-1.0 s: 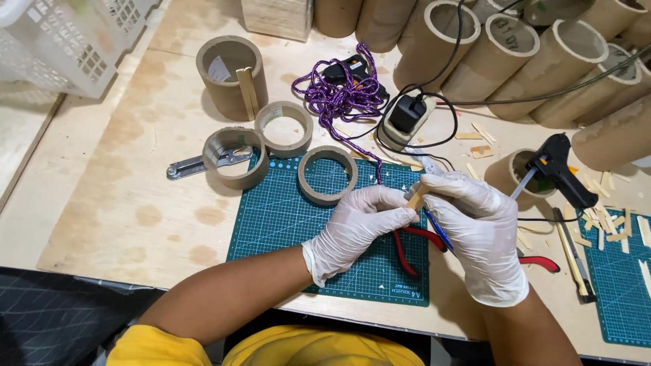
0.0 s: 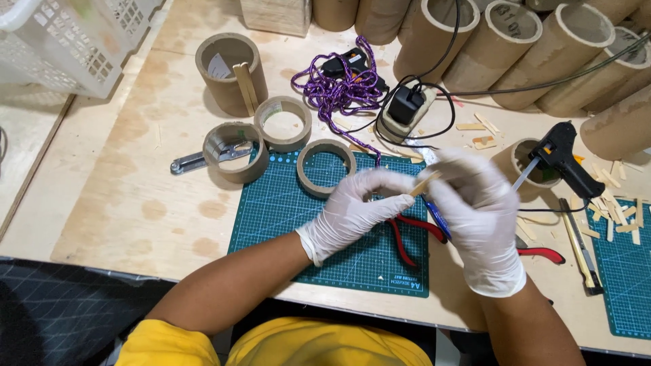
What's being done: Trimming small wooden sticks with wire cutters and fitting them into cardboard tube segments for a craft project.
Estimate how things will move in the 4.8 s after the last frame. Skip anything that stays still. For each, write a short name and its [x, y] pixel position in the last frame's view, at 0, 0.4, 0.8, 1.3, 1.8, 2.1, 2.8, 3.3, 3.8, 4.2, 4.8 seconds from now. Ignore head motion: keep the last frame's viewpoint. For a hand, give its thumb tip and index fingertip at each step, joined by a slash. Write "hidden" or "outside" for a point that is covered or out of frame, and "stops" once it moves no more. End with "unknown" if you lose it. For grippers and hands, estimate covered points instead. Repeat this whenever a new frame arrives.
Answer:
short cardboard ring: [327, 168] [327, 168] [331, 167] [387, 179] [374, 164] [375, 170] [381, 166] [380, 171] [367, 173] [367, 175] [363, 160]
small notched wooden stick: [423, 184] [416, 171] [399, 189] [408, 185] [387, 182] [381, 181] [381, 183] [380, 189] [375, 195] [380, 198] [377, 212]
left hand: [414, 201]/[413, 182] [310, 178]/[355, 152] [338, 194]/[339, 181] [394, 205]/[385, 203] [381, 188]/[379, 197] [386, 200]/[384, 193] [382, 188]/[384, 188] [383, 207]/[386, 196] [368, 206]/[379, 192] [373, 209]/[387, 193] [375, 203]/[383, 184]
right hand: [424, 182]/[436, 147] [423, 171]/[427, 161] [404, 185]/[409, 169] [413, 190]/[412, 156] [394, 193]/[400, 176] [390, 191]/[391, 179] [397, 196]/[392, 184] [410, 199]/[388, 192] [423, 209]/[382, 201] [396, 218]/[389, 202] [393, 227]/[396, 213]

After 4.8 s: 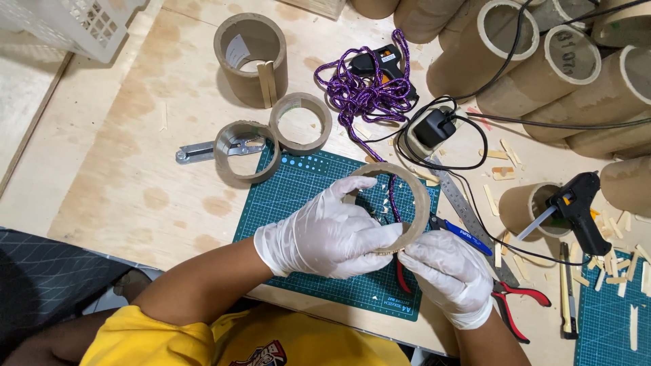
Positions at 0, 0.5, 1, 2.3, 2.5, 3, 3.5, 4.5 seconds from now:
short cardboard ring: [388, 206] [393, 212] [398, 217] [399, 216] [401, 216] [401, 211] [386, 189] [391, 195]
small notched wooden stick: [390, 252] [399, 231] [404, 234] [405, 243] [405, 248] [402, 228] [442, 218] [437, 241]
black hot glue gun with glue stick: [579, 207] [579, 207] [579, 207] [579, 207] [579, 207] [579, 207] [579, 207] [597, 203]
left hand: [391, 250]/[403, 233] [390, 240]/[403, 229] [387, 247]/[402, 228] [388, 253]/[408, 238] [392, 255]/[412, 237] [399, 238]/[402, 230] [379, 212]/[389, 201] [388, 232]/[398, 210]
right hand: [400, 261]/[407, 253] [408, 251]/[409, 241] [413, 254]/[412, 247] [423, 263]/[416, 258] [422, 267]/[415, 263] [415, 255]/[412, 238] [456, 230]/[457, 213] [596, 234]/[609, 210]

